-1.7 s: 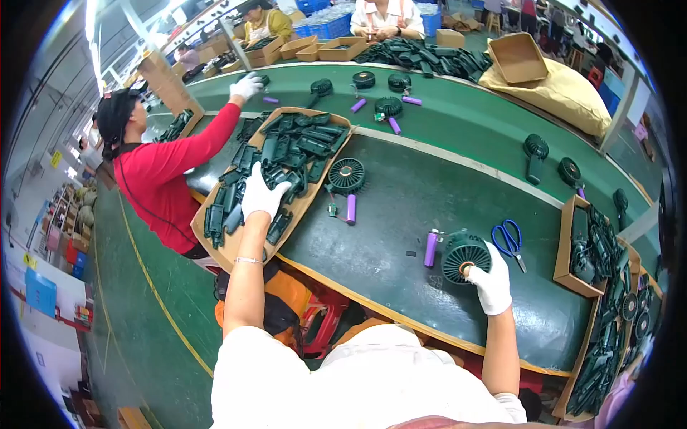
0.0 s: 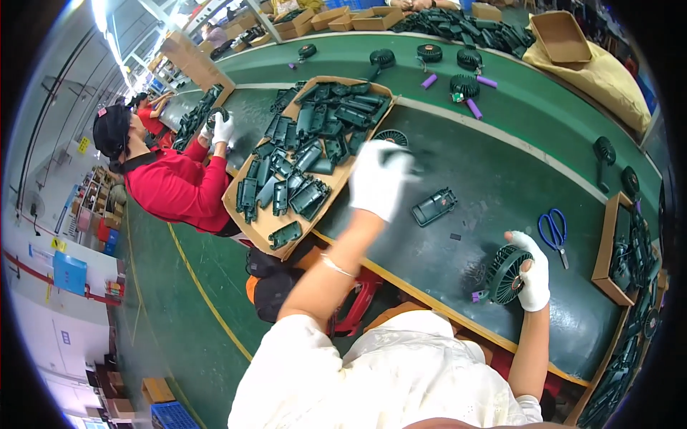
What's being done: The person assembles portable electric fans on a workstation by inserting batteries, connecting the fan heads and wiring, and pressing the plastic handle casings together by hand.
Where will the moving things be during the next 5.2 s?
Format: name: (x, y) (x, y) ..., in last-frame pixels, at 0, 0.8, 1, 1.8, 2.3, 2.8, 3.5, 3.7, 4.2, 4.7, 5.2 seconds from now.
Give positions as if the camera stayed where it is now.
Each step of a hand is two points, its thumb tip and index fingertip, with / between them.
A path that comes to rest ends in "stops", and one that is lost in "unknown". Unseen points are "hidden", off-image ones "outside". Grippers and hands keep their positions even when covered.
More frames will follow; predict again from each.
round dark green fan head: (508, 273) (530, 267) (543, 260) (535, 258) (487, 167) (499, 228) (518, 206) (521, 210) (513, 206) (511, 203) (517, 210)
purple cylindrical battery: (478, 296) (485, 297) (484, 304) (489, 308) (485, 288) (523, 255) (520, 267) (531, 263) (520, 255) (511, 255) (511, 270)
dark green handle casing half: (406, 163) (495, 244) (511, 263) (491, 273) (475, 235) (482, 231) (487, 264) (491, 266) (486, 256) (484, 254) (490, 266)
left hand: (405, 162)/(400, 154) (506, 227)/(513, 231) (516, 265)/(521, 259) (505, 277)/(503, 279) (478, 202)/(488, 205) (493, 249)/(499, 225) (505, 231)/(503, 237) (504, 238)/(502, 240) (498, 222)/(505, 237) (496, 221)/(504, 234) (510, 230)/(508, 249)
right hand: (530, 256)/(514, 232) (554, 261)/(531, 237) (563, 241)/(550, 232) (539, 246)/(541, 229) (491, 272)/(487, 266) (517, 242)/(509, 233) (511, 254)/(508, 240) (512, 254)/(512, 236) (507, 247)/(509, 238) (506, 248)/(509, 237) (510, 256)/(508, 245)

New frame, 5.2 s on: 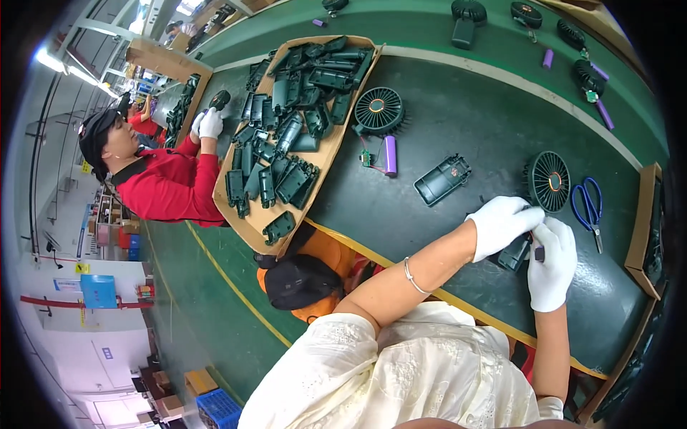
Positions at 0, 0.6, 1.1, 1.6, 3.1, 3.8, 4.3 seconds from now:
round dark green fan head: (547, 180) (532, 151) (530, 148) (541, 146) (547, 151) (511, 127) (514, 121)
purple cylindrical battery: (539, 254) (551, 223) (529, 227) (527, 235) (525, 213) (530, 208) (534, 201)
dark green handle casing half: (515, 250) (520, 224) (517, 223) (533, 223) (559, 225) (527, 203) (530, 194)
left hand: (540, 208)/(536, 228) (528, 190)/(522, 196) (531, 187)/(534, 194) (535, 189)/(534, 188) (522, 209)/(531, 180) (525, 194)/(535, 171) (521, 187)/(529, 166)
right hand: (539, 238)/(537, 228) (551, 250)/(549, 236) (518, 261)/(520, 257) (513, 252)/(552, 202) (531, 228)/(533, 225) unknown

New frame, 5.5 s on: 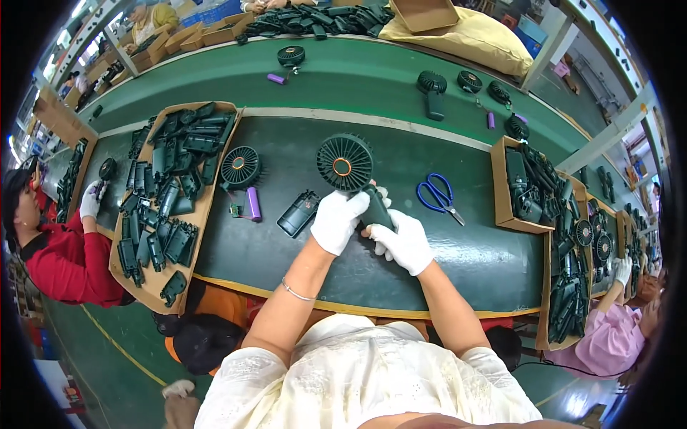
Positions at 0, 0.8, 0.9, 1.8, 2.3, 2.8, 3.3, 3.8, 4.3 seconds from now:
round dark green fan head: (345, 163) (349, 177) (354, 175) (466, 98) stops
dark green handle casing half: (370, 212) (365, 225) (366, 225) (471, 121) stops
dark green handle cover: (376, 210) (368, 226) (369, 226) (471, 121) stops
dark green handle cover: (299, 213) (299, 213) (299, 213) (299, 213) (348, 197) (403, 213) (400, 212) (410, 216) hidden
round dark green fan head: (290, 56) (290, 56) (290, 56) (290, 56) (290, 56) (290, 56) (290, 56) (375, 88) (466, 211)
purple cylindrical battery: (276, 78) (276, 78) (276, 78) (276, 78) (276, 78) (276, 78) (315, 95) (347, 111) hidden
left hand: (366, 197)/(373, 185) (385, 230)/(389, 206) (387, 230)/(392, 209) (374, 231)/(376, 242) (390, 278)/(400, 283) (371, 135)/(365, 123) (346, 82)/(341, 75) (357, 77)/(358, 87) (414, 256)/(403, 256)
right hand: (371, 230)/(371, 231) (365, 236)/(366, 227) (367, 234)/(367, 227) (359, 145)/(358, 141) (362, 210)/(353, 198) (411, 221)/(408, 214) (404, 221)/(403, 211) (406, 220)/(409, 205) (425, 210)/(405, 200)

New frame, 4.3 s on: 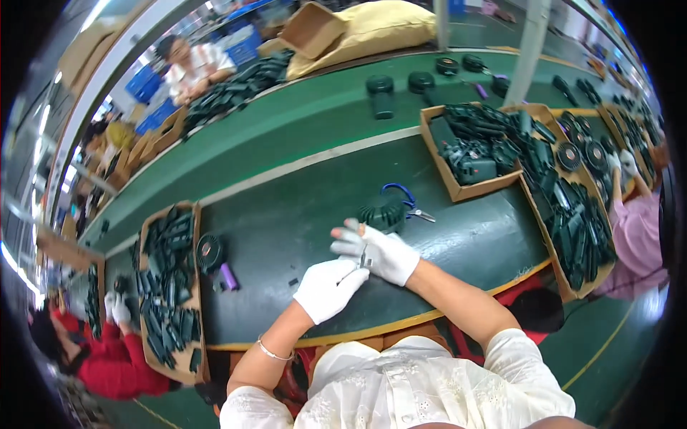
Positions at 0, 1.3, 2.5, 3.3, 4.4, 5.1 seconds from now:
round dark green fan head: (383, 214) (326, 257) (332, 242) (319, 219) (338, 224) (320, 223)
purple cylindrical battery: hidden (331, 286) (331, 286) (371, 291) (387, 224) (377, 234)
dark green handle casing half: hidden hidden (337, 246) (348, 265) hidden (348, 268)
left hand: (362, 275)/(358, 277) (232, 303)/(221, 293) (344, 239)/(346, 227) (348, 245)/(353, 245) (347, 245)/(345, 232) (338, 234)/(357, 241)
right hand: (360, 228)/(344, 225) (388, 205)/(356, 215) (370, 232)/(356, 219) (360, 265)/(357, 255) (367, 237)/(364, 230) (359, 244)/(356, 236)

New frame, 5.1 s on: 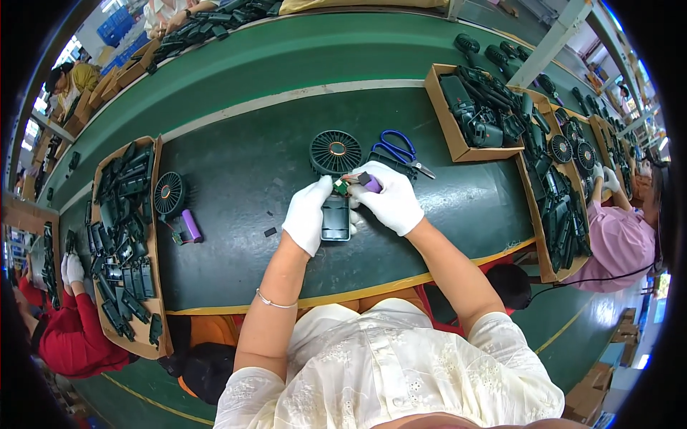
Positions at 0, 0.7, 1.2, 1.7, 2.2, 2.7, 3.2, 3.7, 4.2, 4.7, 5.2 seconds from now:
dark green handle cover: (394, 166) (394, 166) (394, 166) (394, 166) (394, 166) (394, 166) (394, 166) (383, 168) (380, 202) (341, 188) (351, 189)
round dark green fan head: (336, 153) (307, 158) (268, 155) (298, 138) (304, 129) (276, 140) (334, 132) (283, 139) (255, 141) (262, 141) (324, 139)
purple cylindrical battery: (369, 182) (355, 205) (367, 184) (338, 199) (325, 197) (318, 186) (343, 193) (339, 186) (338, 185) hidden hidden
dark green handle casing half: (336, 217) (308, 229) (283, 232) (318, 208) (332, 193) (328, 186) (362, 191) (328, 195) (299, 199) (297, 212) (374, 191)
left hand: (328, 176)/(348, 187) (327, 176)/(346, 181) (334, 170)/(336, 177) (318, 169)/(329, 173) (312, 165)/(324, 164) (293, 165)/(302, 157) (329, 180)/(335, 162) (321, 173)/(327, 155) (320, 174)/(323, 155) (332, 182)/(333, 163) (308, 182)/(314, 162)
right hand: (352, 191)/(347, 182) (357, 203)/(342, 193) (361, 192)/(358, 166) (342, 226)/(334, 218) (325, 223)/(336, 180) (330, 221)/(333, 190) (344, 193)/(349, 186) (377, 185)/(381, 145) (393, 217)/(395, 190) (348, 201)/(351, 167) (329, 215)/(332, 198)

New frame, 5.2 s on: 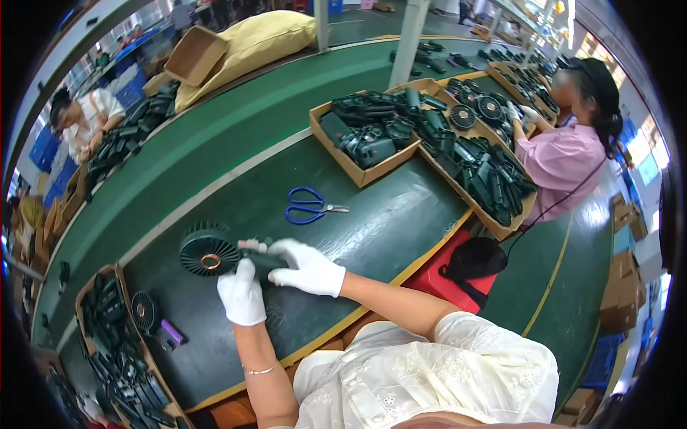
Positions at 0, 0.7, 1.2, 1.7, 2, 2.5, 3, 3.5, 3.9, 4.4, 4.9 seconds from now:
dark green handle cover: (264, 263) (282, 273) (282, 267) (244, 276) (235, 258) (150, 203) stops
round dark green fan head: (208, 251) (251, 225) (257, 235) (194, 248) (200, 233) (161, 171) stops
dark green handle casing half: (262, 267) (282, 275) (280, 267) (240, 278) (233, 259) (150, 203) stops
round dark green fan head: (146, 311) (146, 311) (146, 311) (146, 311) (146, 311) (146, 311) (142, 320) (247, 272) (269, 264) (269, 278) (265, 302)
purple cylindrical battery: (173, 331) (173, 331) (173, 331) (173, 331) (173, 331) (173, 331) (197, 332) (224, 331) (260, 321) stops
dark green handle casing half: hidden hidden hidden hidden hidden hidden hidden hidden hidden (126, 373) (232, 299)
left hand: (240, 265)/(241, 245) (242, 277)/(258, 241) (285, 274)/(284, 252) (243, 247)/(256, 247) (251, 239)/(251, 233) (191, 224)/(166, 215) (162, 297)/(138, 285) (276, 278)/(251, 256) (149, 331)/(134, 325) (127, 382)/(121, 377) (231, 297)/(194, 272)
right hand: (272, 283)/(269, 268) (278, 280)/(275, 304) (275, 294)/(272, 281) (274, 288)/(278, 290) (281, 295)/(283, 305) (282, 297)/(281, 303) (284, 294)/(281, 299) (279, 270)/(271, 243) (287, 252)/(278, 241) (288, 268)/(279, 253) (283, 292)/(273, 264)

